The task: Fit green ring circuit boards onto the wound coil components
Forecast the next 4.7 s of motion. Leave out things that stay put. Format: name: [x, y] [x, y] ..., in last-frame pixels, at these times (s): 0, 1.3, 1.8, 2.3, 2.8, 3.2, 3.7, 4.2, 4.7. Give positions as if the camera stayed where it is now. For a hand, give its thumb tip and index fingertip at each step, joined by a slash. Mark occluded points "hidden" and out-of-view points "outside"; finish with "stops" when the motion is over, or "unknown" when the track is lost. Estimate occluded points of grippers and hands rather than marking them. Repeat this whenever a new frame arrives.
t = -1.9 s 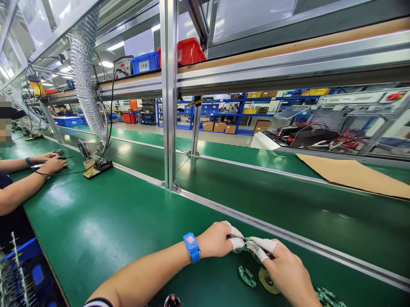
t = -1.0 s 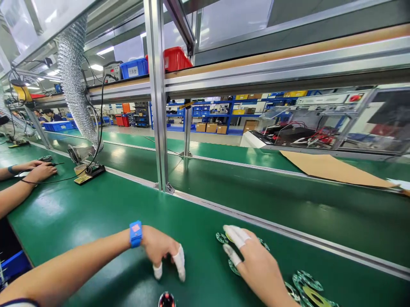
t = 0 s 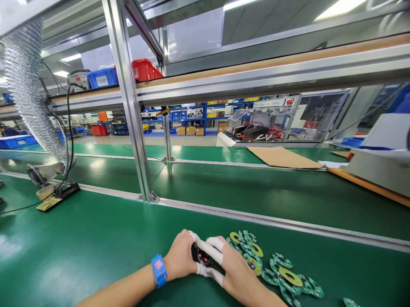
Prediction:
black wound coil component: [201, 255] [203, 254] [203, 252] [206, 257] [205, 261] [205, 264] [205, 264] [206, 263] [205, 256]
green ring circuit board: [235, 237] [235, 237] [235, 237] [235, 237] [235, 237] [235, 237] [235, 237] [234, 240] [214, 235]
left hand: [210, 279]/[199, 250] [207, 270]/[209, 247] [209, 260]/[203, 253] [210, 261]/[209, 255] [205, 250]/[207, 257] [202, 250]/[206, 260] [199, 254]/[203, 261] [210, 275]/[213, 256] [208, 251]/[205, 236]
right hand: [213, 264]/[198, 246] [228, 243]/[228, 239] [212, 244]/[206, 248] [208, 249]/[206, 253] [209, 250]/[206, 255] [210, 252]/[208, 259] [208, 252]/[205, 258] [231, 244]/[229, 244] [213, 234]/[211, 235]

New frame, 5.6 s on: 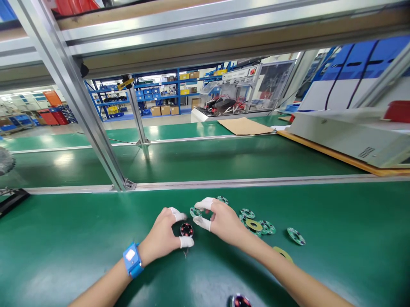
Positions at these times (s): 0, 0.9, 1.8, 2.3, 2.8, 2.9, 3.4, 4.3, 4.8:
black wound coil component: [186, 230] [184, 230] [186, 231] [186, 231] [185, 231] [186, 231] [191, 231] [184, 232] [147, 177]
green ring circuit board: [196, 212] [186, 227] [187, 228] [188, 228] [186, 228] [186, 228] [189, 228] [187, 231] [147, 175]
left hand: [192, 240]/[191, 221] [194, 236]/[182, 233] [193, 235]/[182, 234] [192, 235]/[182, 233] [190, 243]/[185, 224] [181, 236]/[186, 222] [180, 240]/[183, 252] [196, 239]/[191, 225] [155, 183]/[151, 173]
right hand: [194, 218]/[193, 208] [194, 233]/[189, 227] [193, 233]/[187, 228] [190, 236]/[189, 232] [193, 239]/[184, 224] [196, 240]/[184, 223] [195, 241]/[187, 229] [244, 274]/[229, 291] unknown

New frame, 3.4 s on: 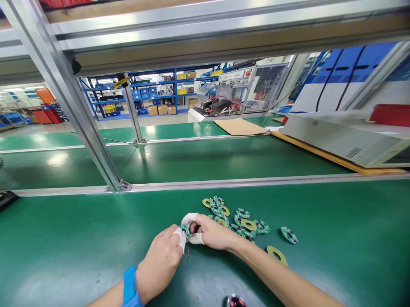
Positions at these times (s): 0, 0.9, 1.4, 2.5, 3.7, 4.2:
black wound coil component: [186, 233] [152, 254] [141, 179] [96, 184] stops
green ring circuit board: [185, 230] [155, 253] [141, 176] [96, 182] stops
black wound coil component: [234, 302] hidden hidden [173, 231] [180, 234] [177, 231]
green ring circuit board: [208, 202] [208, 202] [208, 202] [208, 202] [185, 224] [194, 220]
left hand: [176, 242]/[179, 254] [192, 240]/[187, 226] [151, 184]/[148, 173] [185, 245]/[183, 225] [182, 222]/[177, 238] [182, 236]/[176, 224]
right hand: [191, 243]/[183, 231] [239, 275]/[224, 292] unknown

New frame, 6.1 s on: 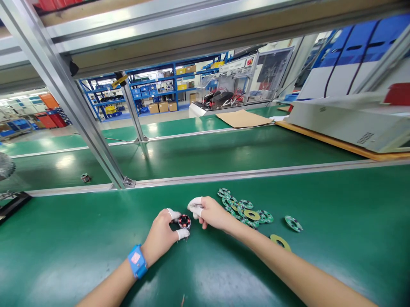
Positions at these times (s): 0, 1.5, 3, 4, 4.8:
green ring circuit board: hidden hidden [200, 212] [188, 222] [189, 223]
left hand: [186, 232]/[185, 222] [184, 220]/[183, 220] [191, 234]/[187, 219] [193, 232]/[184, 225] [194, 233]/[186, 226]
right hand: [190, 210]/[188, 214] [185, 222]/[182, 223] [205, 223]/[199, 208] [194, 228]/[193, 223] [195, 228]/[193, 224]

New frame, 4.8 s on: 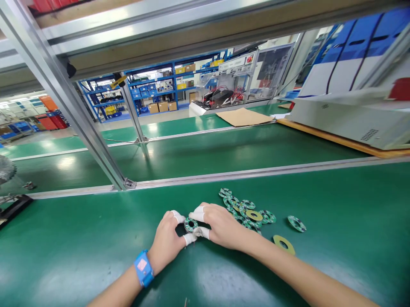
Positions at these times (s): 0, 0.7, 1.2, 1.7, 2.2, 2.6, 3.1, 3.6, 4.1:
black wound coil component: [188, 228] [190, 227] [191, 226] [191, 227] [193, 227] [196, 227] [197, 227] [193, 230] [191, 232]
left hand: [196, 235]/[187, 227] [196, 233]/[187, 229] [198, 234]/[189, 228] [197, 235]/[189, 228] [188, 237]/[190, 219] [184, 234]/[190, 238] [192, 236]/[192, 244] [185, 228]/[190, 213] [202, 237]/[197, 228]
right hand: [196, 229]/[195, 225] [193, 232]/[192, 230] [195, 237]/[187, 221] [194, 231]/[189, 223] [193, 233]/[190, 223] [199, 235]/[188, 221] [201, 231]/[186, 220] [205, 217]/[196, 215] [202, 222]/[200, 227]

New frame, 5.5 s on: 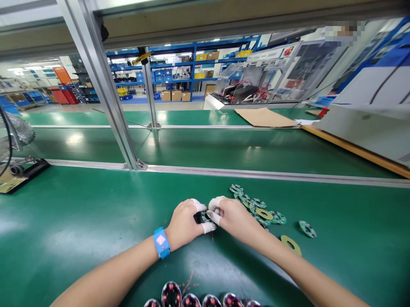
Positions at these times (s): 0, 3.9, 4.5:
black wound coil component: [171, 294] [189, 211] [192, 212]
left hand: [213, 227]/[208, 215] [196, 222]/[195, 208] [194, 224]/[195, 209]
right hand: [213, 213]/[211, 217] [205, 226]/[194, 224] [233, 205]/[230, 201]

